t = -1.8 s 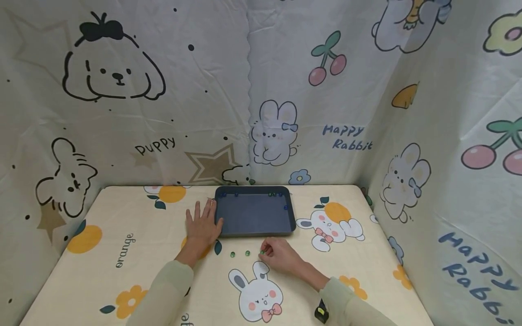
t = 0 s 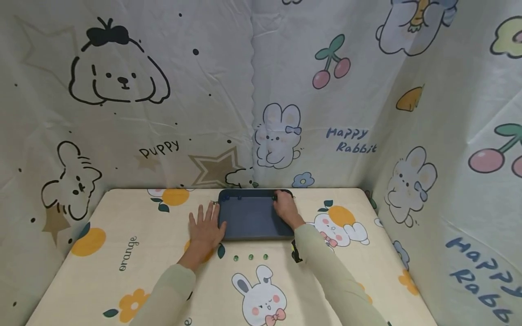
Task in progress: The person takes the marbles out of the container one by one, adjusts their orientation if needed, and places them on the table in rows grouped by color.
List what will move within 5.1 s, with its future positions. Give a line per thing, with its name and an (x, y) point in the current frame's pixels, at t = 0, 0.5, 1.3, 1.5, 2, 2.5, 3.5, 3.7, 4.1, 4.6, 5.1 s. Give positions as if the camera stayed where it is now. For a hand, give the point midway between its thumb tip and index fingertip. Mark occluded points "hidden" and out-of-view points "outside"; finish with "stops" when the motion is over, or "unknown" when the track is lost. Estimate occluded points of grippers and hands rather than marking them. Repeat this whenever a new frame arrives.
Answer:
green glass marble: hidden hidden hidden (276, 196) (275, 209) (278, 241) (277, 255) stops
right hand: (275, 196) (277, 198) (276, 198) (275, 194) (275, 208) (278, 239) (276, 253) stops

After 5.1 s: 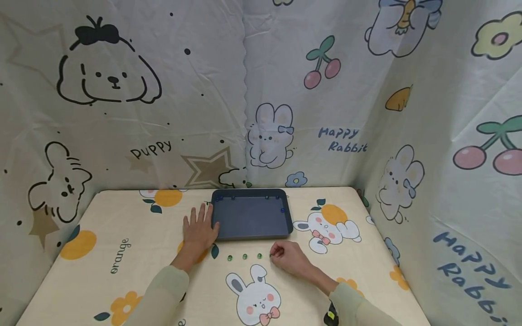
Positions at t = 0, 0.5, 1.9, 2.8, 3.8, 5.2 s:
green glass marble: (267, 197) (267, 197) (267, 197) hidden (275, 193) (288, 235)
right hand: (271, 254) (269, 250) (267, 196) (267, 198) (275, 193) (288, 235)

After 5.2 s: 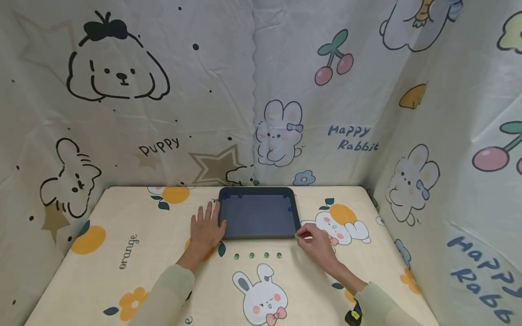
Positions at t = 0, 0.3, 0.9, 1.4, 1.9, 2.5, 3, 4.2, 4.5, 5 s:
green glass marble: (296, 235) (296, 244) (296, 252) (294, 254) stops
right hand: (296, 235) (294, 243) (295, 250) (293, 252) (292, 252) (291, 253) (291, 253) (295, 238) (294, 223) (284, 208)

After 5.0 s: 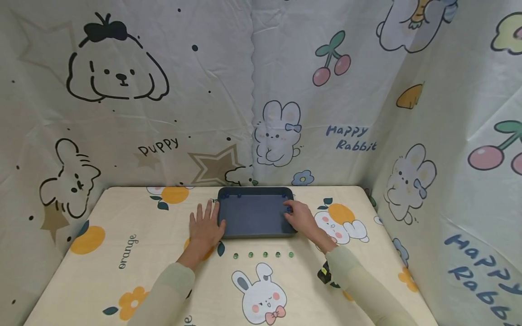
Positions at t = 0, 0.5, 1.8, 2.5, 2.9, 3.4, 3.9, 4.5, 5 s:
blue glass marble: hidden hidden (270, 228) (232, 265) (230, 276) stops
right hand: (283, 208) (283, 209) (268, 227) (233, 263) (228, 273) stops

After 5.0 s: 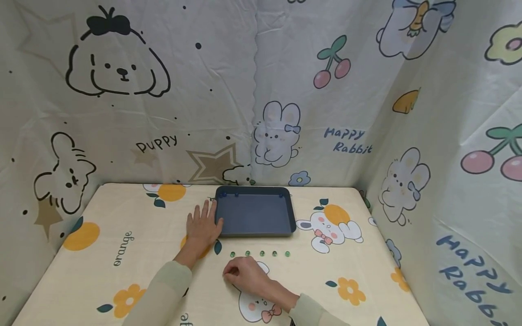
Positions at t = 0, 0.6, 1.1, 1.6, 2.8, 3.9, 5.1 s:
blue glass marble: (281, 196) (281, 196) (281, 196) hidden hidden hidden (253, 234)
right hand: (225, 272) (245, 237) (267, 212) (274, 201) (278, 197) (278, 199) (252, 233)

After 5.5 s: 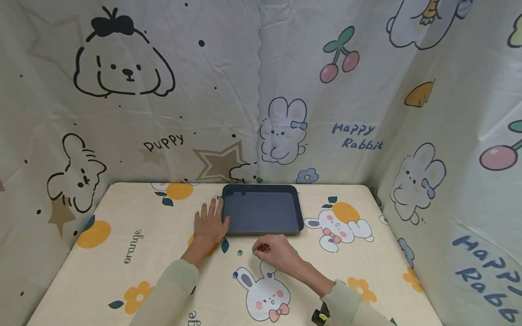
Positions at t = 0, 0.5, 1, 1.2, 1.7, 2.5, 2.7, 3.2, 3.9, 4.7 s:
blue glass marble: (254, 251) (251, 269) (250, 273) stops
right hand: (254, 250) (251, 268) (250, 271) (250, 271) (250, 272) (251, 271) (252, 262) (254, 227) (245, 198) (243, 193)

